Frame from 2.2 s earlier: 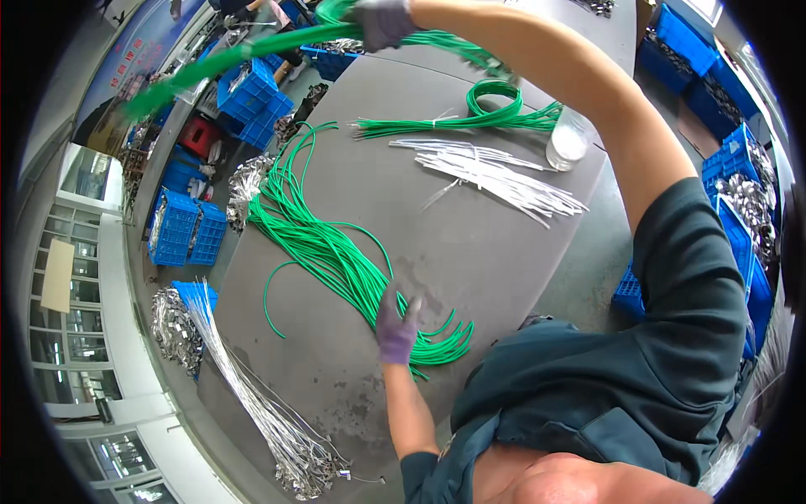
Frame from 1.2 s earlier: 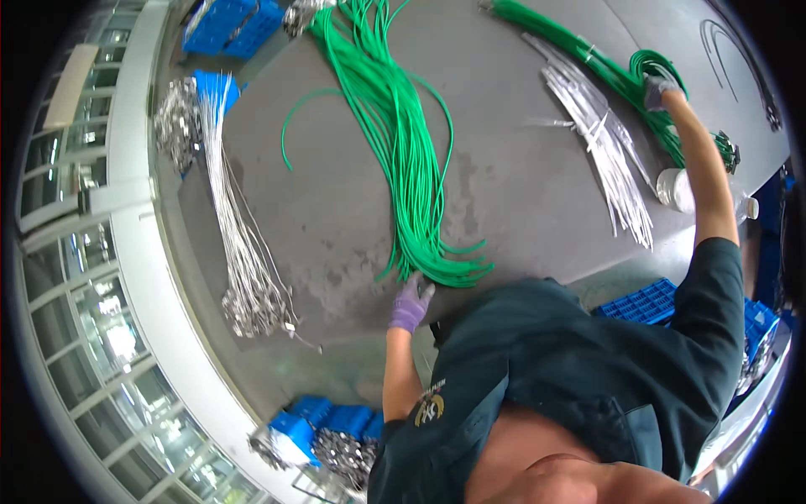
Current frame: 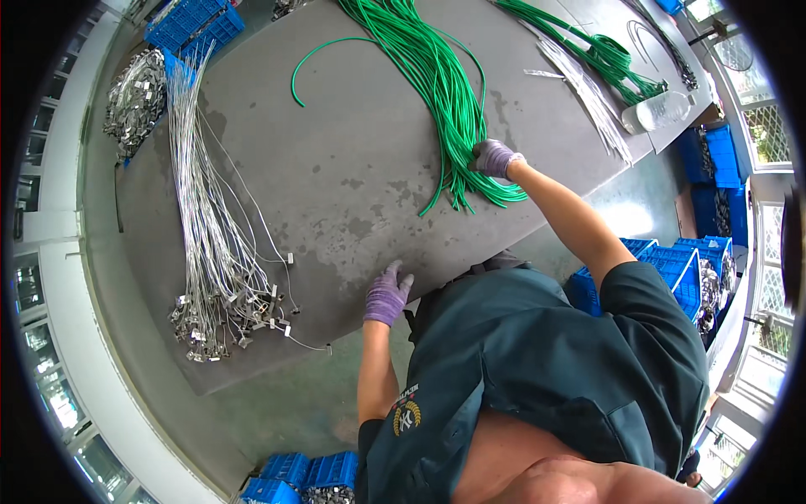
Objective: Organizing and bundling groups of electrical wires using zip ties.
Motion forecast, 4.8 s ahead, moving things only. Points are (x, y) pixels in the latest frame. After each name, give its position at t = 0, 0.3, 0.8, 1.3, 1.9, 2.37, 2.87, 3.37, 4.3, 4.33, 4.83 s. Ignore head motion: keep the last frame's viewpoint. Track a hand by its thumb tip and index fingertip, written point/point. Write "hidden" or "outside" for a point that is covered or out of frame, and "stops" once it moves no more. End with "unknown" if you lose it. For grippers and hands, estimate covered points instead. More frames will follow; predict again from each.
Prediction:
small bunch of green sleeves: hidden (443, 119) (401, 88) (396, 103) (391, 129) (358, 135) (307, 66) (275, 139) (269, 114) (263, 123) (264, 133)
left hand: (411, 277)/(398, 262) (419, 254)/(407, 238) (418, 199)/(414, 202) (411, 226)/(402, 229) (399, 451)/(379, 452) outside (252, 441)/(266, 442) (347, 224)/(358, 221) (370, 246)/(378, 246) (375, 246)/(379, 246) (363, 236)/(365, 234)
right hand: (470, 168)/(478, 161) (458, 156)/(468, 161) (409, 157)/(405, 157) (379, 80)/(384, 79) (387, 40)/(388, 42) (379, 33)/(389, 35) outside (361, 123)/(358, 127) (346, 232)/(340, 226) (344, 230)/(340, 226) (332, 230)/(327, 226)

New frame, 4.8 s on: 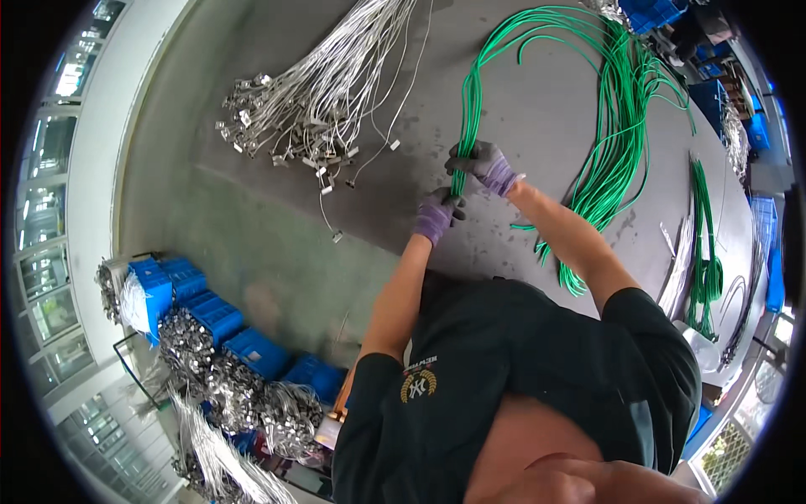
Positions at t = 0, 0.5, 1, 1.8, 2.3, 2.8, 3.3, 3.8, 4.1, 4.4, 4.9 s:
small bunch of green sleeves: (485, 53) (492, 62) (479, 41) (493, 44) (457, 42) (481, 48) (498, 52) (524, 39) (531, 36) stops
pair of silver wires with metal ends: (419, 57) (419, 57) (401, 67) (406, 91) (406, 236) (413, 218) (414, 219) (438, 209) stops
left hand: (460, 196)/(462, 196) (408, 160)/(387, 156) (386, 157)/(383, 153) (415, 196)/(408, 192) (389, 328)/(388, 318) (399, 311)/(398, 304) (406, 287)/(409, 280) (412, 284)/(414, 286) (408, 287)/(411, 289) stops
right hand: (453, 169)/(450, 161) (469, 178)/(468, 170) (475, 164)/(472, 158) (439, 164)/(436, 165) (427, 123)/(417, 119) (425, 120)/(420, 118) (420, 164)/(414, 164) (486, 67)/(478, 70) (496, 52)/(487, 58) (497, 53)/(489, 61) (493, 64)/(486, 69)

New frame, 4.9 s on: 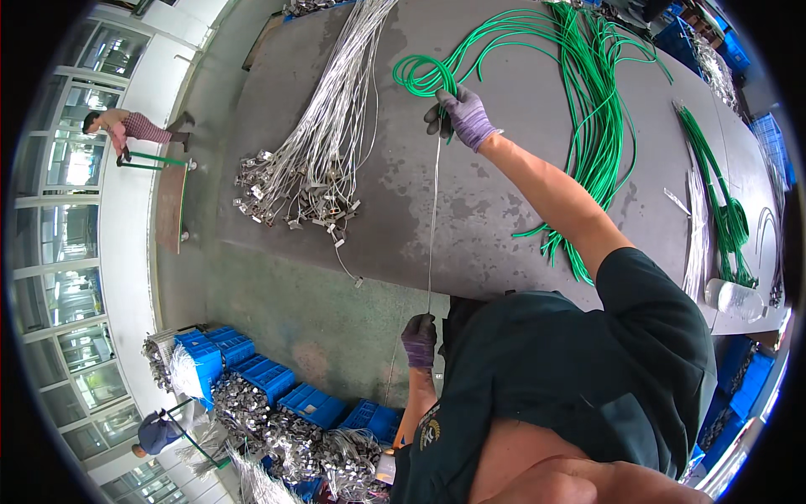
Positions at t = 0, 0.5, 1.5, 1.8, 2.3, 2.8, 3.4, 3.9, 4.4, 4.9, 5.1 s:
small bunch of green sleeves: (466, 53) (467, 54) (447, 81) (434, 99) (430, 123) (437, 115) (443, 83) (441, 78) (435, 79) (446, 70) (434, 82)
pair of silver wires with metal ends: (433, 233) (434, 234) (436, 279) (435, 276) (432, 285) (432, 289) (429, 282) (430, 267) (451, 229) (455, 204) (446, 233)
left hand: (429, 316)/(432, 317) (431, 316)/(433, 316) (435, 316)/(438, 320) (436, 317)/(439, 322) (432, 305)/(436, 308) (434, 305)/(438, 306) (430, 307)/(436, 308) (428, 288)/(432, 289) (448, 265)/(448, 263) (453, 251)/(452, 244) (447, 264)/(448, 258)
right hand: (440, 90)/(438, 95) (438, 93)/(438, 99) (430, 230)/(435, 238) (425, 186)/(427, 192) (425, 227)/(435, 229) (431, 241)/(430, 239) (428, 228)/(435, 227) (434, 198)/(442, 202) (453, 156)/(457, 160) (457, 125)/(450, 123) (455, 178)/(460, 181)

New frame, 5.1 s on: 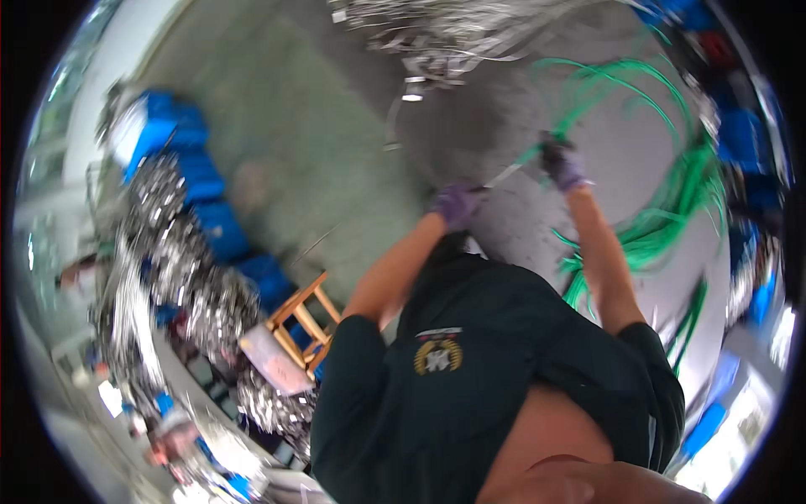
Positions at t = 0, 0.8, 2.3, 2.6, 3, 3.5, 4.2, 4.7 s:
small bunch of green sleeves: (604, 76) (607, 83) (585, 99) (584, 97) (580, 96) (576, 105) (566, 102) (562, 99)
pair of silver wires with metal ends: (501, 176) (513, 176) (490, 178) (503, 174) (492, 167) (487, 186) (489, 175) (500, 185)
left hand: (484, 202)/(486, 197) (467, 214)/(470, 210) (447, 166)/(459, 182) (466, 177)/(475, 178) (462, 182)/(465, 173) (453, 172)/(462, 170) (470, 140)/(465, 145) (483, 144)/(473, 134)
right hand: (546, 145)/(546, 151) (558, 124)/(562, 138) (512, 144)/(519, 157) (510, 142)/(515, 157) (518, 143)/(510, 149) (498, 153)/(495, 161) (480, 167)/(477, 182) (502, 192)/(504, 198)

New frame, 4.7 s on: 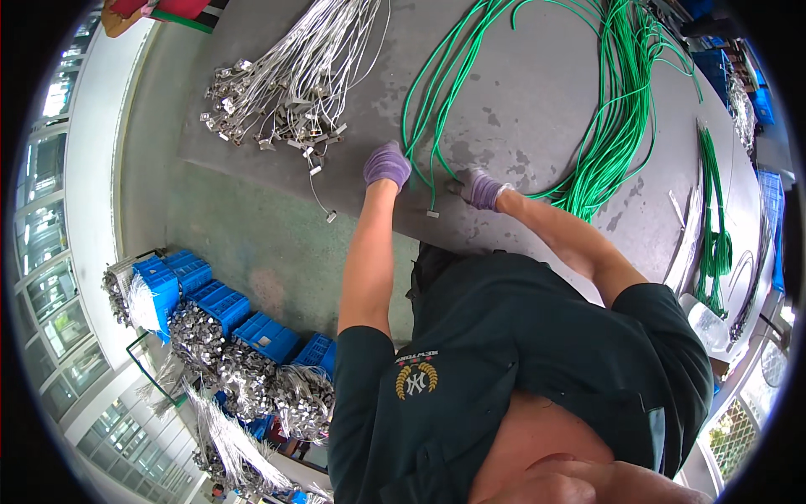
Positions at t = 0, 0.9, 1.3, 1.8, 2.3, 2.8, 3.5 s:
small bunch of green sleeves: (447, 63) (428, 56) (462, 80) (469, 74) (484, 59) (494, 50) (423, 49)
pair of silver wires with metal ends: hidden hidden hidden hidden (360, 64) (360, 49) (370, 219)
left hand: (406, 156)/(394, 153) (402, 144)/(396, 152) (450, 154)/(445, 161) (362, 133)/(338, 133) (351, 139)/(339, 136) (350, 134)/(349, 134) (394, 338)/(394, 336)
right hand: (450, 188)/(456, 190) (704, 36)/(694, 29) (463, 170)/(455, 173) (480, 162)/(474, 163) (501, 158)/(498, 154) (504, 140)/(499, 139) (365, 108)/(359, 112)

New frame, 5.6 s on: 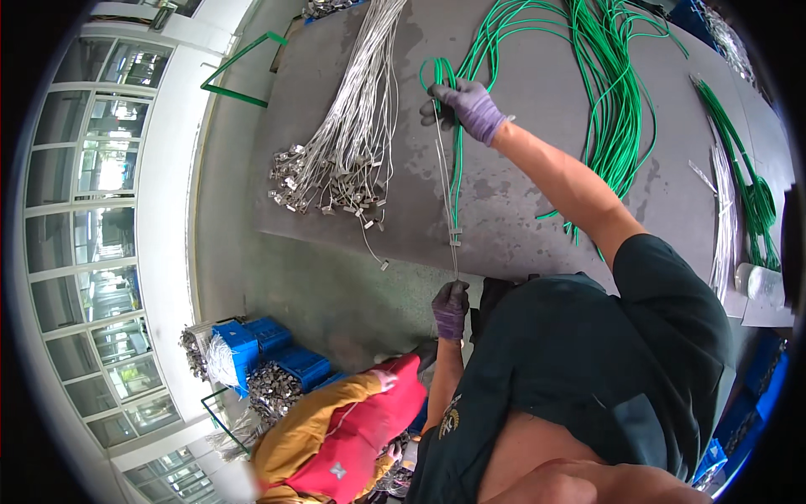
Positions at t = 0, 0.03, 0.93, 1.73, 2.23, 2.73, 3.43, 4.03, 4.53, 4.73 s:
small bunch of green sleeves: (470, 60) (471, 58) (474, 57) (466, 73) (445, 106) (440, 107) (442, 111) (380, 107) (429, 127) (421, 127)
pair of silver wires with metal ends: (447, 208) (447, 208) (449, 204) (451, 212) (447, 254) (453, 256) (445, 297) (416, 286) (442, 310) (434, 278)
left hand: (460, 283)/(466, 286) (460, 283)/(466, 286) (461, 285)/(467, 287) (463, 282)/(469, 286) (454, 271)/(459, 275) (457, 284)/(463, 286) (446, 295)/(451, 293) (431, 309)/(435, 303) (444, 297)/(449, 299) (444, 293)/(449, 294)
right hand: (435, 87)/(432, 94) (436, 84)/(433, 91) (436, 80)/(437, 88) (433, 116)/(434, 124) (441, 230)/(445, 229) (447, 188)/(448, 180) (436, 206)/(439, 202) (383, 195)/(402, 195) (435, 224)/(435, 217) (421, 189)/(433, 191)

